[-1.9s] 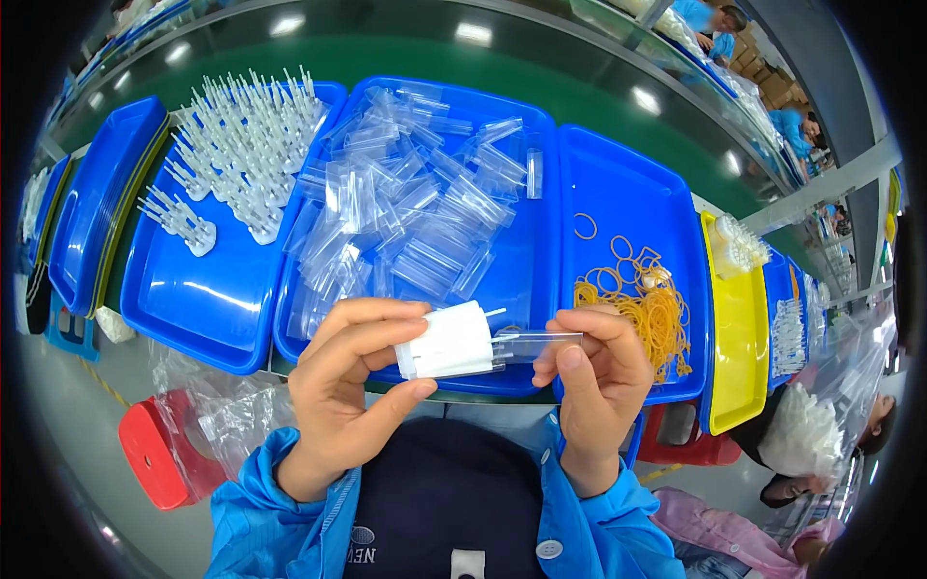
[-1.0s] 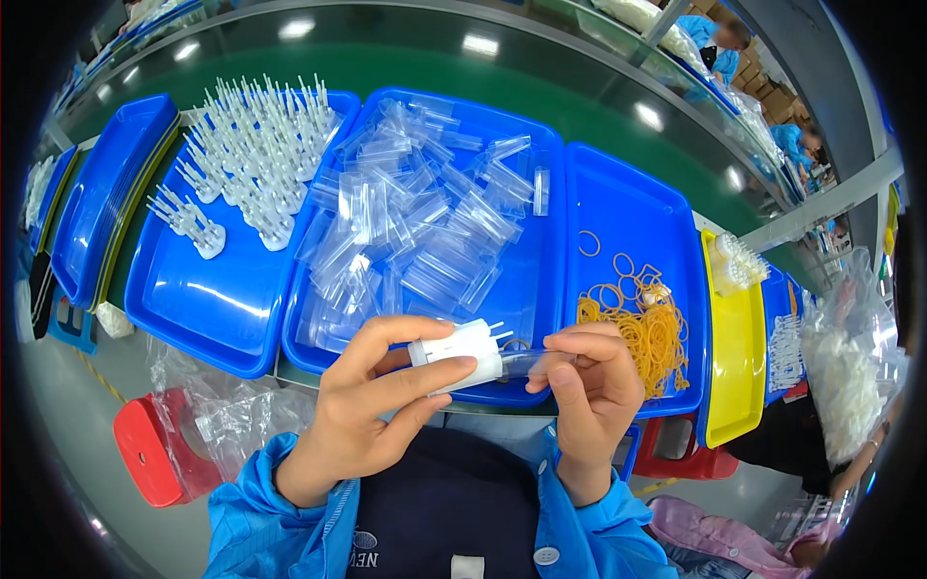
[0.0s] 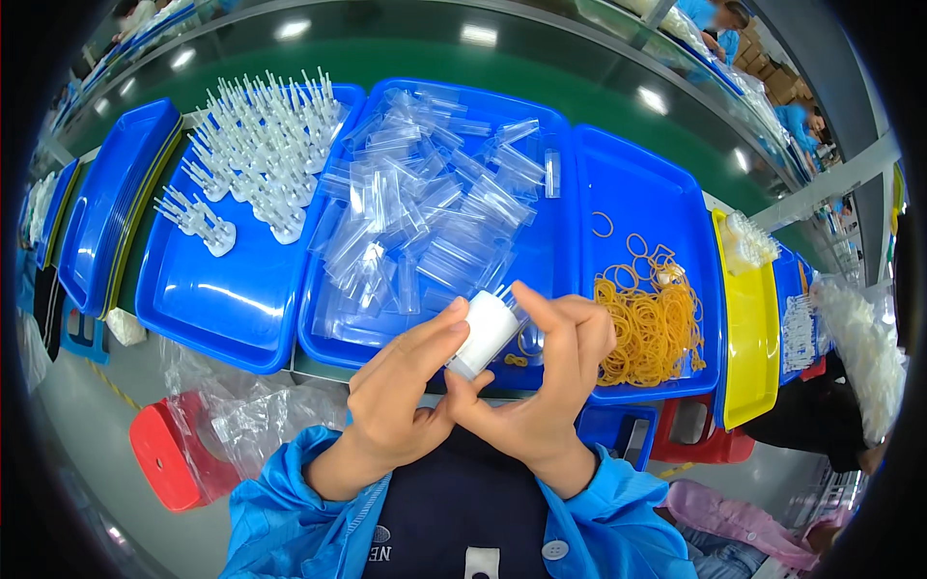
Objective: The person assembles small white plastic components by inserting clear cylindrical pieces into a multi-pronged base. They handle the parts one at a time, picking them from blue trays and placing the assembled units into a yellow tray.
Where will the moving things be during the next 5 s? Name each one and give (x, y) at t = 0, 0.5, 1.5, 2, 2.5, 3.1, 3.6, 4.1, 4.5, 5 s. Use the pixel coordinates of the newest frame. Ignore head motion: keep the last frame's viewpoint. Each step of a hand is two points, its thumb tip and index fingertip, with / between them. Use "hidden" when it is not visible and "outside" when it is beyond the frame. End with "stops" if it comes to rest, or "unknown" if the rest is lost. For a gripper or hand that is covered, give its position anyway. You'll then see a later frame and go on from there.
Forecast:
white multi-pronged base assembly: (482, 333) (359, 282) (455, 336) (467, 340) (469, 339) (489, 328) (435, 310) (372, 302) (421, 325) (456, 343)
clear plastic tube: hidden (457, 305) (570, 329) (552, 339) (550, 339) (540, 302) (466, 293) hidden hidden hidden
clear plastic tube: hidden hidden hidden hidden hidden hidden hidden (494, 307) (546, 318) (565, 321)
left hand: (482, 372)/(462, 321) (365, 325)/(326, 262) (444, 380)/(437, 320) (456, 382)/(450, 324) (462, 380)/(474, 337) (478, 363)/(483, 324) (431, 346)/(402, 291) (372, 343)/(343, 282) (420, 364)/(405, 305) (452, 381)/(446, 325)
right hand: (455, 368)/(526, 286) (479, 324)/(484, 294) (606, 318)/(597, 299) (585, 334)/(583, 313) (577, 338)/(574, 324) (475, 368)/(559, 266) (438, 376)/(491, 268) (497, 321)/(499, 293) (553, 338)/(558, 307) (590, 317)/(587, 298)

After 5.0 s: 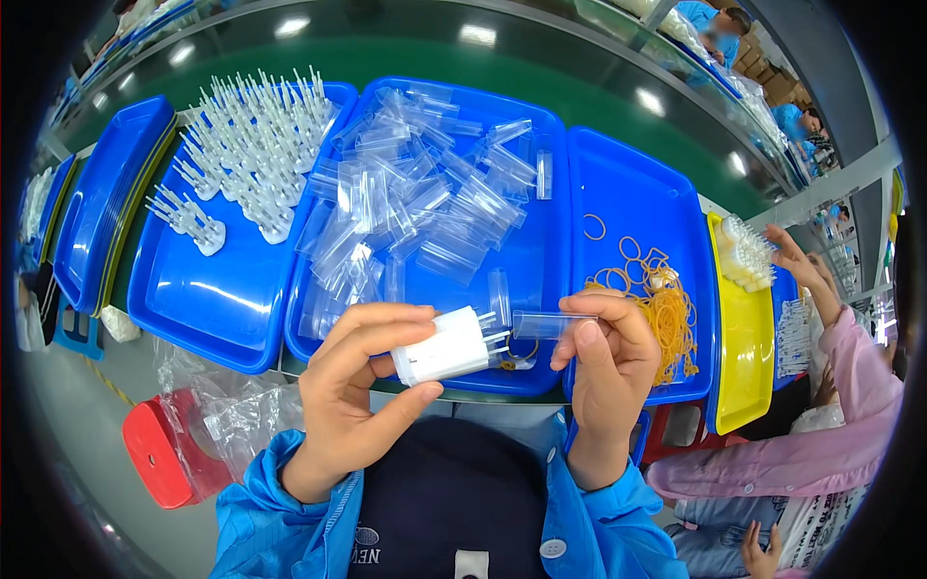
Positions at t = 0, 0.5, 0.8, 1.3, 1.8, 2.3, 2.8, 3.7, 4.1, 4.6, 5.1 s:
white multi-pronged base assembly: (442, 346) (446, 348) (450, 349) (452, 351) (482, 335) (467, 330) (375, 293) (441, 342) stops
clear plastic tube: (553, 326) (535, 346) (536, 351) (533, 350) (525, 309) (485, 325) hidden hidden hidden hidden hidden
clear plastic tube: (500, 297) (500, 297) (500, 297) (500, 297) (500, 297) (499, 297) (498, 297) (554, 325) (538, 335) (530, 343) (531, 347)
left hand: (438, 385)/(431, 328) (441, 386)/(438, 329) (444, 384)/(442, 331) (444, 388)/(456, 347) (469, 368)/(469, 317) (470, 370)/(438, 303) (381, 335)/(354, 278) (439, 386)/(428, 324) (440, 386)/(430, 326) unknown
right hand: (580, 322)/(577, 302) (563, 341)/(559, 323) (561, 346)/(558, 330) (554, 345)/(553, 329) (466, 361)/(555, 270) (437, 363)/(506, 286) (498, 319)/(507, 284) (567, 336)/(587, 299) (543, 350)/(565, 310) (536, 357)/(557, 317) (534, 363)/(556, 327)

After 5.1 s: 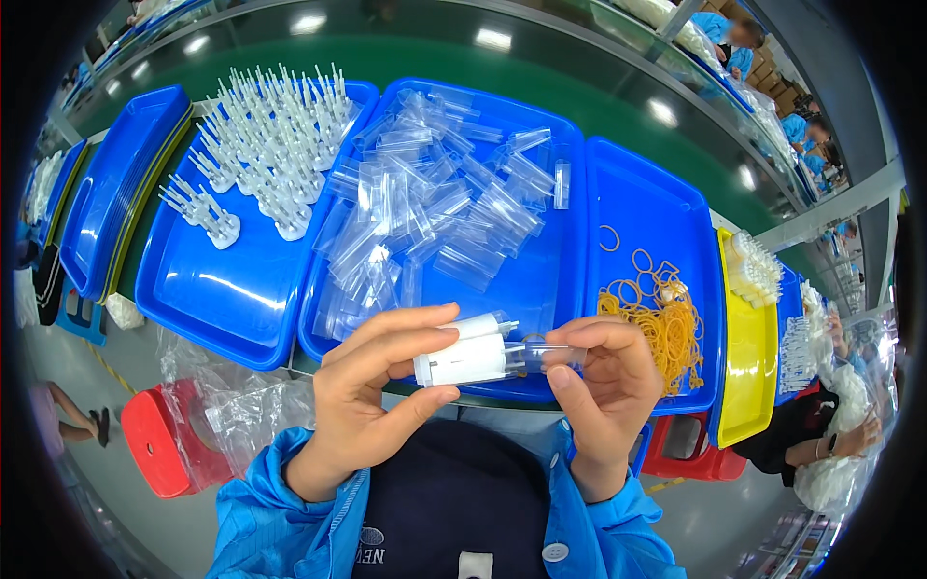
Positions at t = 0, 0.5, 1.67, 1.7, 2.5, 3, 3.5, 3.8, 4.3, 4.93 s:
white multi-pronged base assembly: (461, 352) (462, 352) (463, 332) (449, 326) (423, 333) (445, 347) (466, 356) (472, 363) (502, 429) (531, 448)
yellow rubber band: (536, 351) (536, 351) (536, 351) (536, 351) (533, 325) (634, 333) (708, 336) (651, 363) (481, 415) (536, 442)
left hand: (457, 390)/(454, 329) (452, 389)/(462, 349) (472, 368)/(438, 300) (460, 364)/(421, 290) (379, 353)/(401, 286) (411, 367)/(428, 299) (435, 377)/(450, 309) (443, 381)/(455, 316) (469, 442)/(499, 383) (505, 459)/(537, 445)
right hand: (548, 371)/(572, 336) (549, 365)/(573, 334) (521, 378)/(545, 333) (539, 373)/(550, 340) (559, 322)/(556, 310) (670, 334)/(676, 334) (723, 320)/(722, 313) (742, 341)/(752, 317) (506, 453)/(523, 397) (524, 472)/(562, 402)

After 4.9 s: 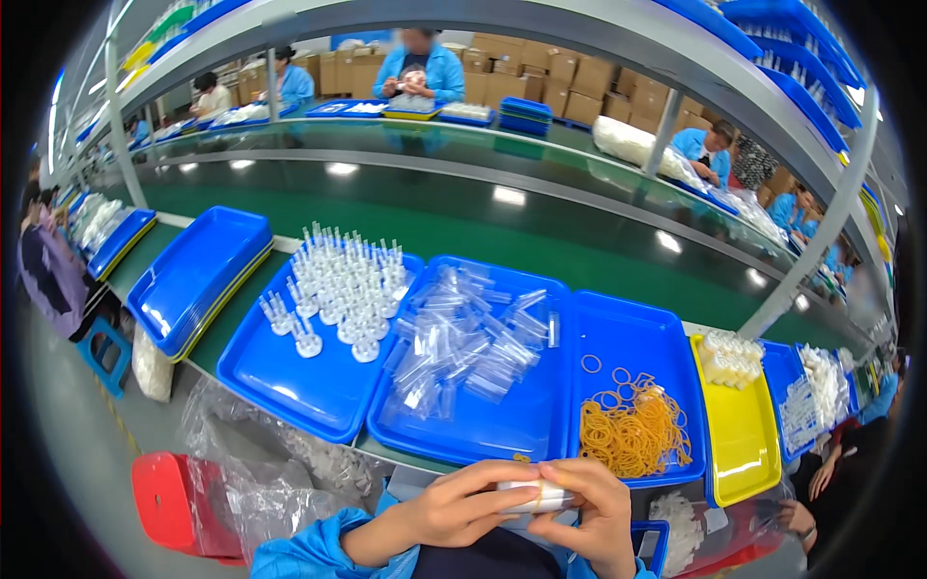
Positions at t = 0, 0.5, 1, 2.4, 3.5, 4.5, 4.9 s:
white multi-pronged base assembly: (533, 496) (542, 493) (728, 429) hidden hidden hidden hidden
left hand: (514, 510)/(535, 487) (499, 461)/(543, 444) (555, 499)/(579, 457) unknown
right hand: (531, 521)/(552, 460) (492, 504)/(528, 443) (709, 417)/(728, 402) (775, 410)/(782, 396) (515, 510)/(504, 506) (339, 456)/(302, 424) (325, 465)/(303, 417)

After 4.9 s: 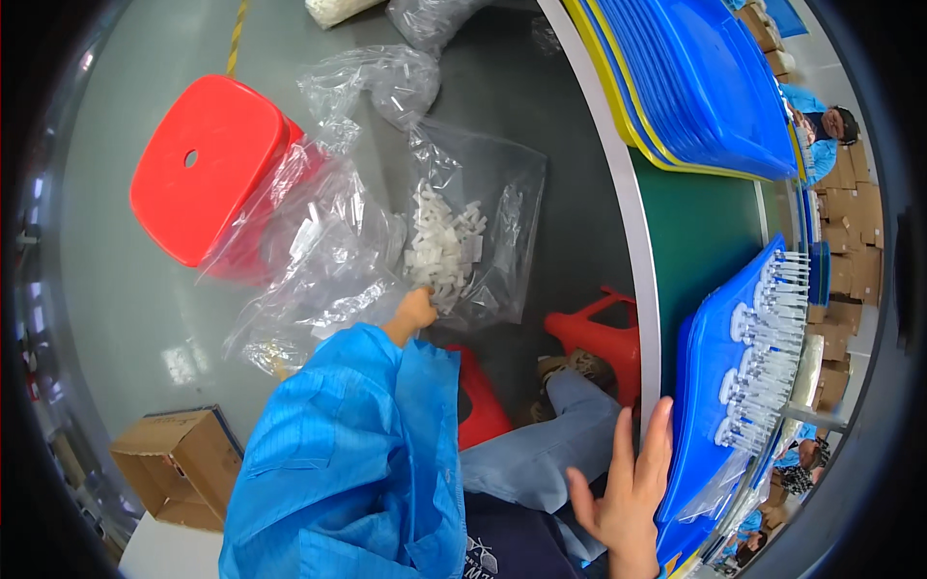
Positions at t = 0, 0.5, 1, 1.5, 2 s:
clear plastic bag of white parts: (461, 234) (461, 234) (467, 231) (462, 250) (476, 293)
left hand: (434, 311)/(432, 295) (447, 295)/(444, 280) (458, 284)/(447, 281) (453, 316)/(447, 301) (509, 408)/(524, 358)
right hand: (573, 472)/(625, 417) (554, 512)/(612, 450) (546, 543)/(616, 469) (539, 515)/(613, 444) (505, 419)/(557, 375)

